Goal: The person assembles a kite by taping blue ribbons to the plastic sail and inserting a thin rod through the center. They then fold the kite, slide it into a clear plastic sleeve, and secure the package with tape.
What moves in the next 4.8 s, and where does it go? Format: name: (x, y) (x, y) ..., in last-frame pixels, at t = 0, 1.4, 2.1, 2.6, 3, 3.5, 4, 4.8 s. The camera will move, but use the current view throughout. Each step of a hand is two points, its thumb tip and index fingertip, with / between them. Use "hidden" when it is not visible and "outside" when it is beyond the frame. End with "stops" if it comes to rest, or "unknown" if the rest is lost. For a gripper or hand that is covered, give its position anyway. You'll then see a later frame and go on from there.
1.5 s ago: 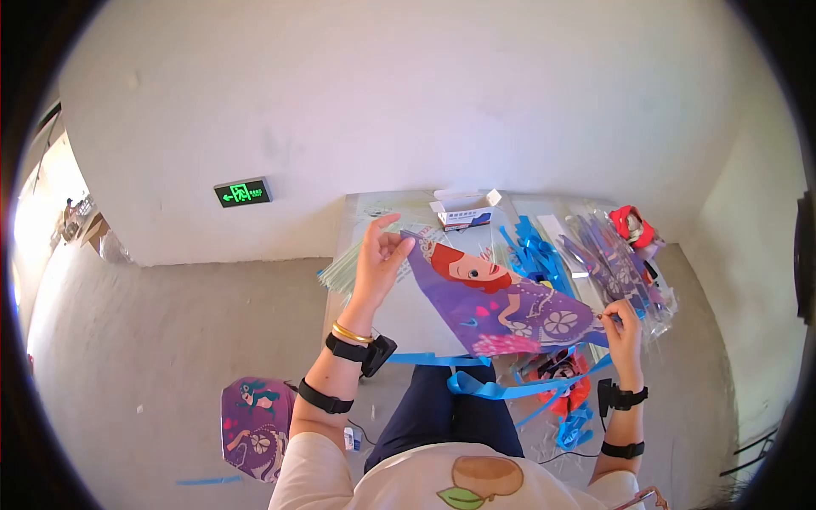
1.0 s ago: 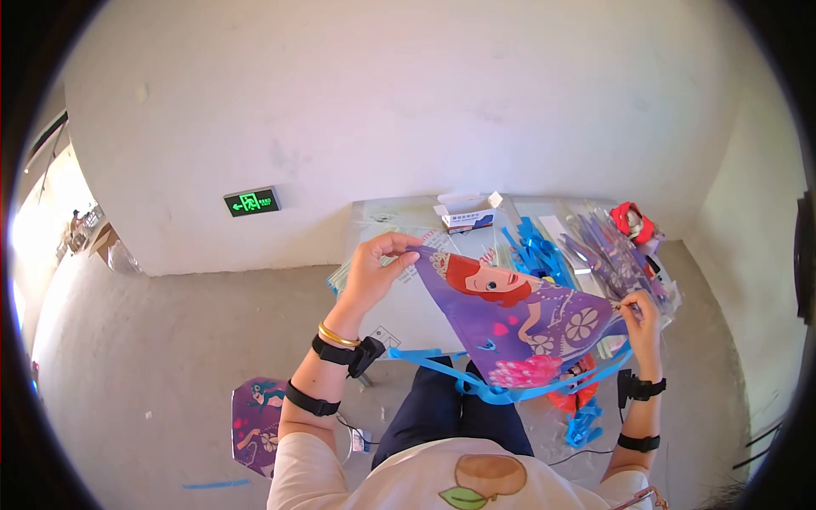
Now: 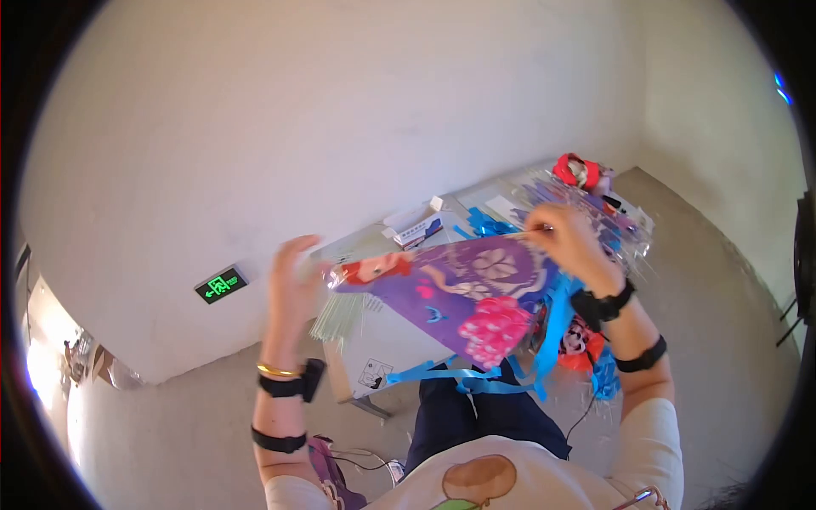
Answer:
purple princess kite with blue ribbon tails: (462, 296) (313, 210) (307, 224) (281, 175) (280, 176) (332, 296) (339, 183) (402, 311)
left hand: (327, 261)/(315, 240) (321, 143)/(326, 142) (260, 159)/(262, 154) (217, 77)/(223, 71) (187, 101)/(190, 94) (312, 264)/(316, 262) (286, 180)/(289, 175) (416, 350)/(416, 346)
right hand: (532, 232)/(536, 231) (446, 276)/(451, 262) (539, 281)/(532, 281) (499, 272)/(488, 270) (603, 213)/(589, 189) (619, 261)/(619, 260) (609, 160)/(611, 157) (593, 233)/(594, 231)

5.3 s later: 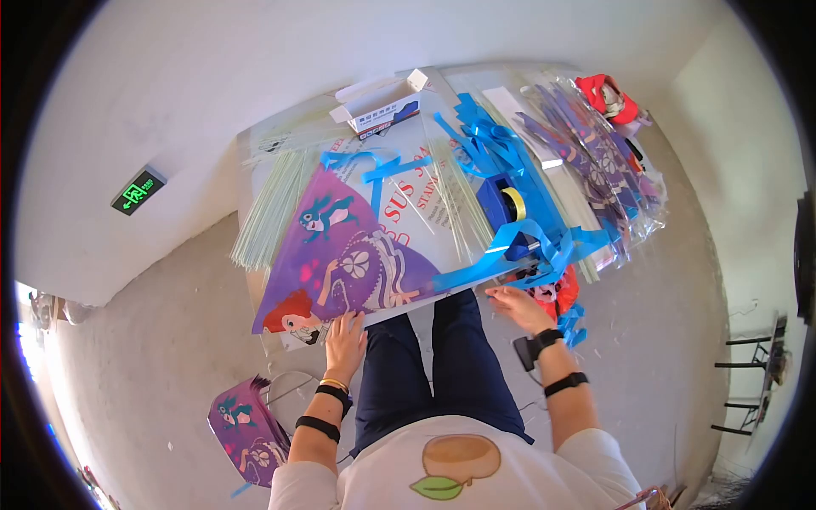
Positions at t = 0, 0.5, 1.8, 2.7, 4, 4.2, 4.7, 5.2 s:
right hand: (494, 301)/(487, 298) (522, 275)/(524, 266) (526, 265)/(529, 265) (510, 262)/(516, 258) (562, 234)/(561, 211) (574, 236)/(572, 214) (674, 202)/(667, 191) (680, 170)/(684, 164)

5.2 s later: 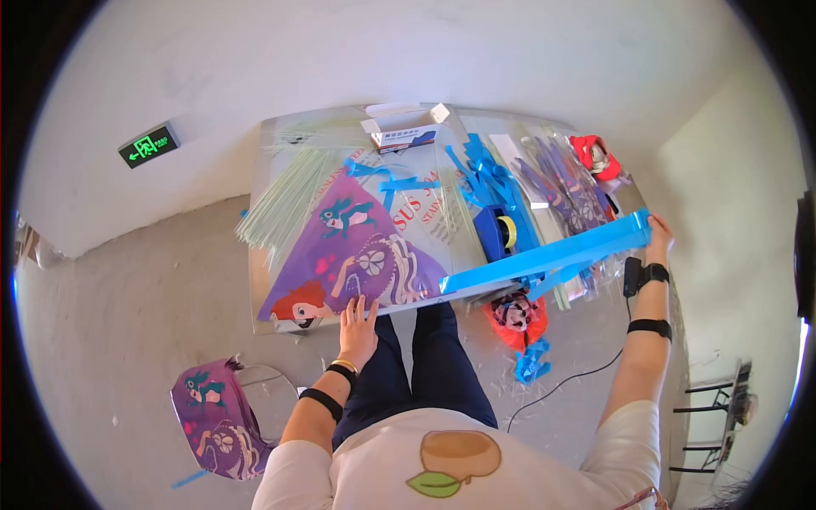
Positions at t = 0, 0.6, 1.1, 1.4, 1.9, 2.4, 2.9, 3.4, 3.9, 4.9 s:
right hand: (649, 215)/(652, 211) (638, 229)/(633, 221) (638, 257)/(638, 244) (666, 251)/(663, 238) (661, 202)/(663, 190) (669, 221)/(671, 217) (662, 231)/(662, 233) (615, 239)/(628, 225) (471, 283)/(479, 271) (576, 308)/(576, 305)

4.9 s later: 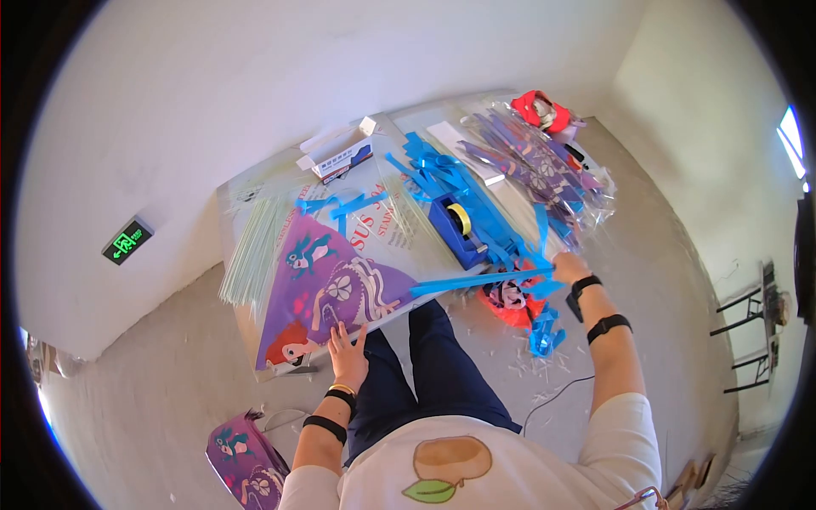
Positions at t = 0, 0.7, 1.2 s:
purple princess kite with blue ribbon tails: (325, 288) (327, 299) (325, 319)
left hand: (360, 357)/(363, 323) (362, 353)/(361, 326) (506, 266)/(486, 212)
right hand: (556, 272)/(556, 268) (664, 219)/(654, 217) (655, 193)/(644, 198)

